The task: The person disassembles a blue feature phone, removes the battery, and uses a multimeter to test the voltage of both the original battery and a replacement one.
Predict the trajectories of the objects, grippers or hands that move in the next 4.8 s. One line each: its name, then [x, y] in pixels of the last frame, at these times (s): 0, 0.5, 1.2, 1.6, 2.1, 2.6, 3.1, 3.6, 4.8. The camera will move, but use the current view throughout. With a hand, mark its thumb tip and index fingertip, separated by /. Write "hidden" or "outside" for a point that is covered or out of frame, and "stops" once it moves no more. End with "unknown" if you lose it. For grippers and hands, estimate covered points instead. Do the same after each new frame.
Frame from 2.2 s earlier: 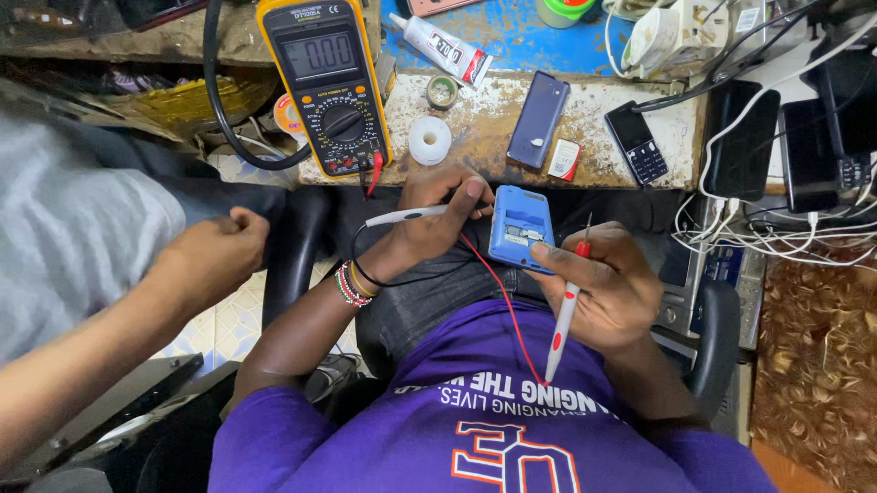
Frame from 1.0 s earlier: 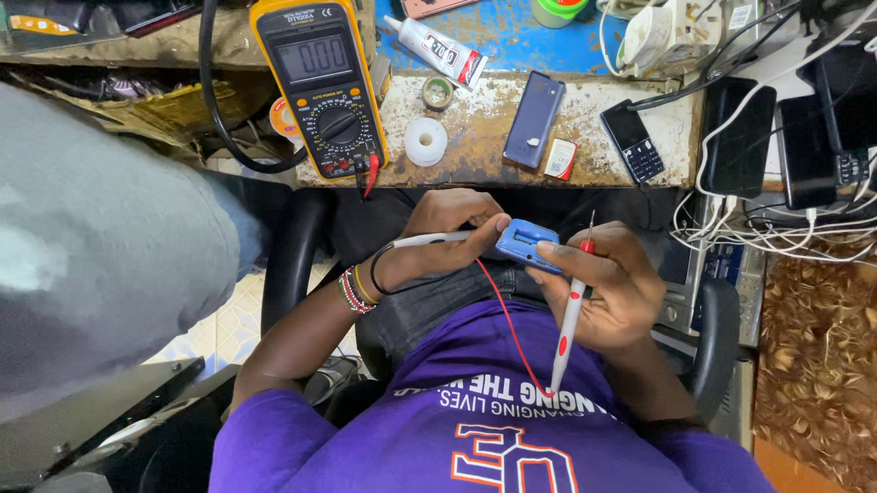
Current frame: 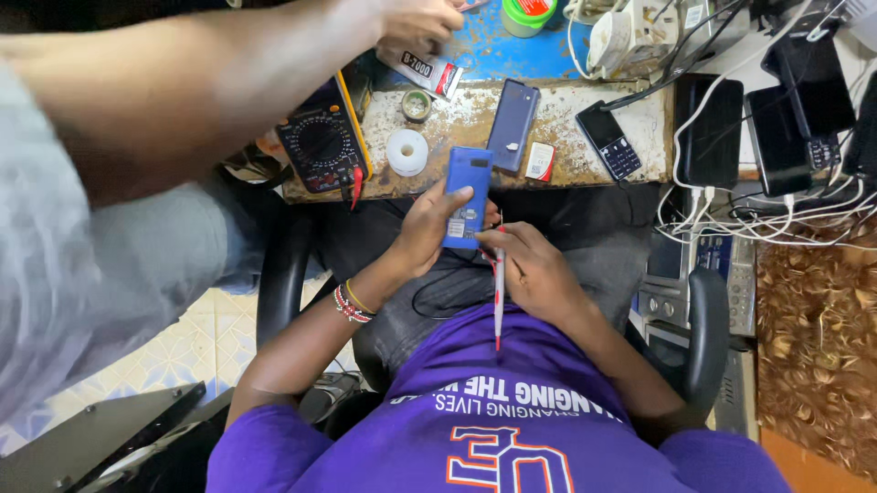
blue feature phone: [466, 197] [452, 194] [466, 206] [455, 212] [455, 212] [454, 213] [456, 213] [454, 214] [454, 206]
multimeter probe with red lead: [499, 285] [510, 231] [441, 261] stops
multimeter probe with black lead: [482, 249] [506, 250] stops
left hand: [473, 197]/[481, 196] [474, 195]/[485, 193] [486, 215]/[497, 210] [483, 214]/[485, 215] [481, 214]/[484, 215] [480, 215]/[482, 216] stops
right hand: [498, 257]/[480, 243] [532, 249]/[514, 227] [468, 335]/[444, 322] [517, 210]/[511, 203] [505, 150]/[511, 149] [561, 118]/[562, 108] [515, 85]/[515, 82] [522, 80]/[520, 88] outside

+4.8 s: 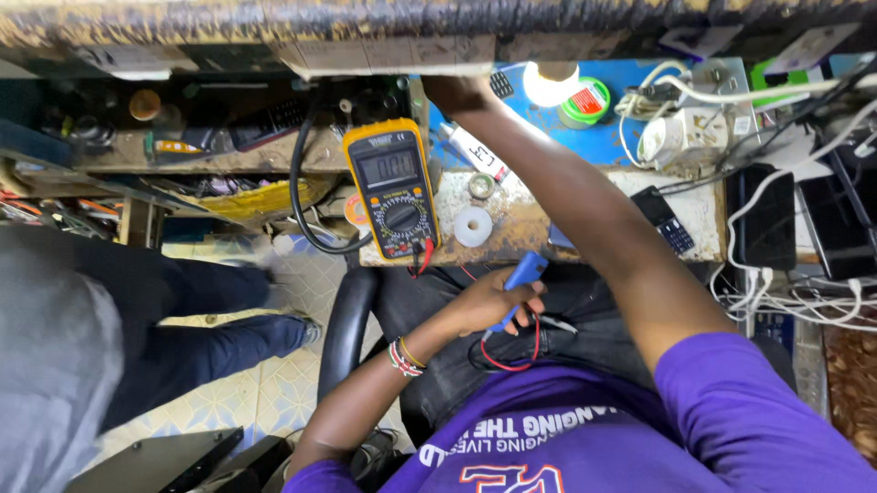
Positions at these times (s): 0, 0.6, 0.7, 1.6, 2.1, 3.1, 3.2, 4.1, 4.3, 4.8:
blue feature phone: [518, 285] [487, 255] [486, 251] [499, 262] [498, 278] stops
green screwdriver: hidden [586, 212] [578, 207] [585, 244] [552, 258] [554, 264] [554, 263] hidden hidden [499, 166]
left hand: [538, 296]/[541, 298] [510, 258]/[512, 235] [510, 256]/[509, 231] [483, 210]/[534, 250] [497, 229]/[530, 265] [495, 226]/[532, 274] [495, 225]/[533, 270] [517, 226]/[541, 272] [516, 225]/[541, 273] [509, 221]/[535, 267]
right hand: [440, 73]/[419, 47] [577, 227]/[587, 214] [569, 224]/[581, 214] [598, 260]/[598, 249] [574, 275]/[570, 266] [589, 271]/[586, 277] [593, 267]/[585, 276] [363, 103]/[395, 118] [378, 100]/[395, 113] [520, 172]/[522, 163]

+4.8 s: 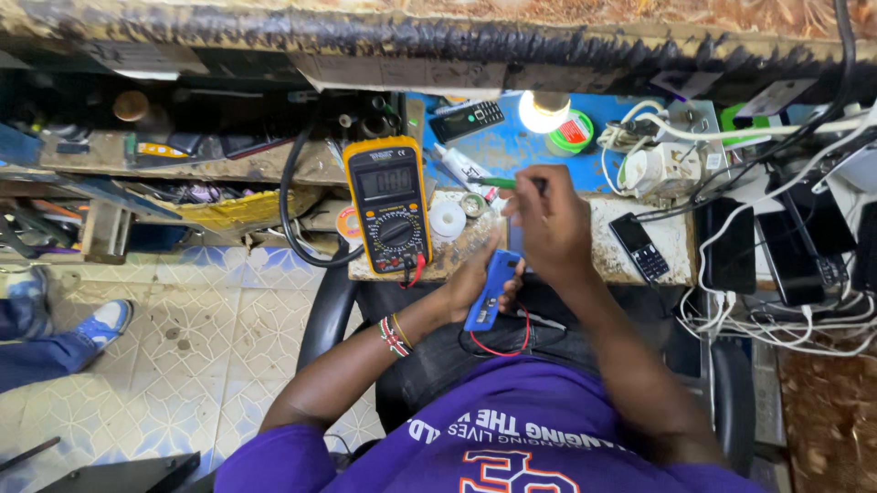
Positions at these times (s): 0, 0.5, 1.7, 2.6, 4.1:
green screwdriver: [499, 182] [553, 279] [541, 274] [535, 279] [542, 273]
right hand: [519, 189]/[520, 181] [569, 296]/[564, 286] [564, 290]/[559, 279] [567, 289]/[564, 307] [561, 293]/[558, 270]

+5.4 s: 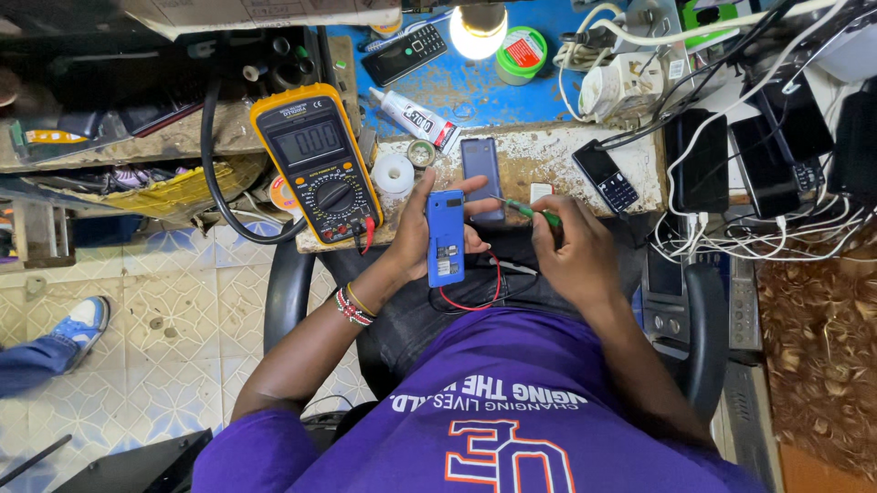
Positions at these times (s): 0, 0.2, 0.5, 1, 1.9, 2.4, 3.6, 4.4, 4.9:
green screwdriver: [528, 211] [527, 212] [527, 214] [516, 220] [513, 222] [518, 222] [513, 219] [521, 214] [523, 212]
left hand: [431, 178]/[487, 189] [438, 182]/[494, 200] [435, 178]/[491, 193] [434, 180]/[498, 199] [450, 193]/[493, 209] [453, 190]/[494, 204] [451, 189]/[491, 203] [454, 192]/[486, 193] [443, 185]/[484, 191]
right hand: [539, 223]/[537, 212] [540, 226]/[537, 216] [552, 231]/[540, 221] [534, 239]/[537, 225] [530, 226]/[547, 243] [528, 235]/[537, 233] [535, 236]/[530, 221] [543, 225]/[538, 218] [546, 224]/[542, 214]

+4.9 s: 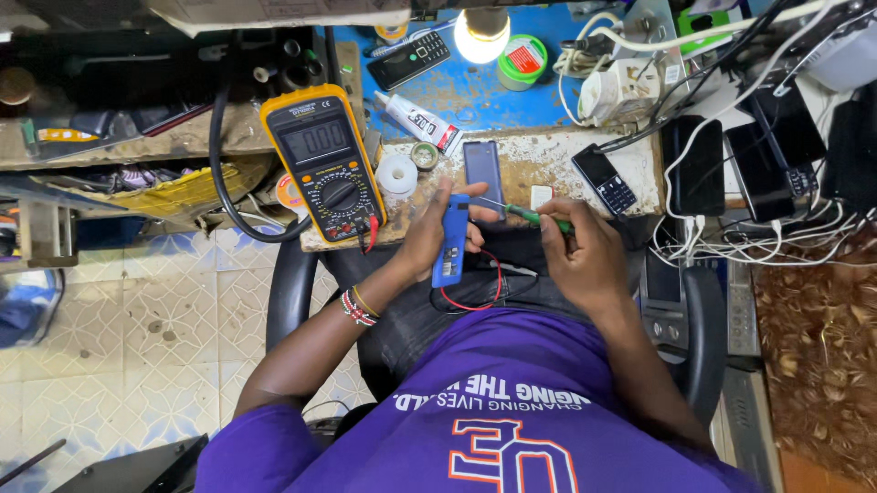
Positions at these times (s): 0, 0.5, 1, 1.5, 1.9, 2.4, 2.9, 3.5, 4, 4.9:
green screwdriver: [525, 214] [524, 219] [527, 219] [529, 218] [528, 218] [525, 214] [528, 219] [527, 215] [531, 214] [486, 248]
right hand: [547, 225]/[543, 216] [545, 232]/[538, 224] [542, 235]/[540, 224] [544, 234]/[541, 223] [546, 234]/[541, 222] [546, 232]/[541, 221] [545, 232]/[543, 217] [540, 232]/[540, 218] [546, 227]/[544, 217] [505, 257]/[502, 253]

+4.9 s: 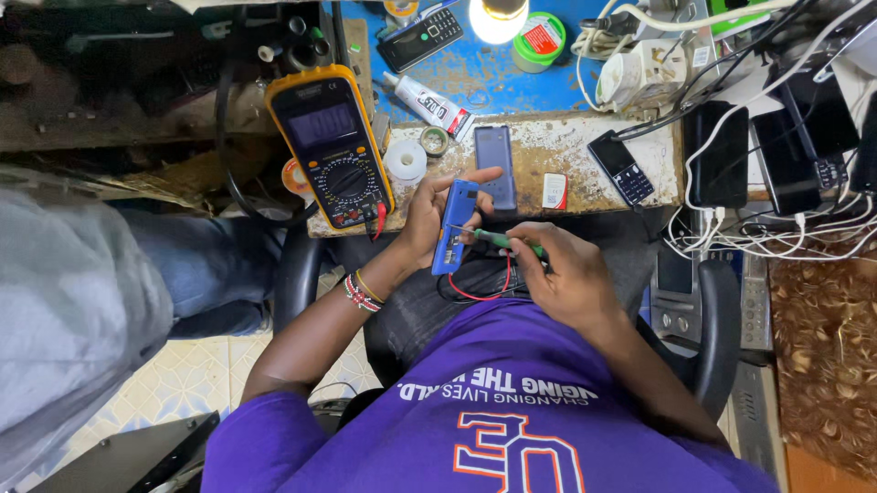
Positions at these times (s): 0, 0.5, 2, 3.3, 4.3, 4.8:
blue feature phone: [455, 227] [454, 228] [461, 216] [463, 216] [458, 208] [464, 214]
green screwdriver: [496, 238] [489, 241] [515, 234] [523, 230] stops
left hand: [453, 183]/[497, 179] [456, 190]/[491, 175] [457, 176]/[495, 180] [455, 174]/[507, 196] [445, 163]/[511, 191] [455, 176]/[507, 192]
right hand: [515, 248]/[512, 244] [504, 260]/[498, 254] [532, 253]/[527, 233] [536, 242]/[535, 229] [541, 239]/[539, 230] [535, 235]/[551, 253]

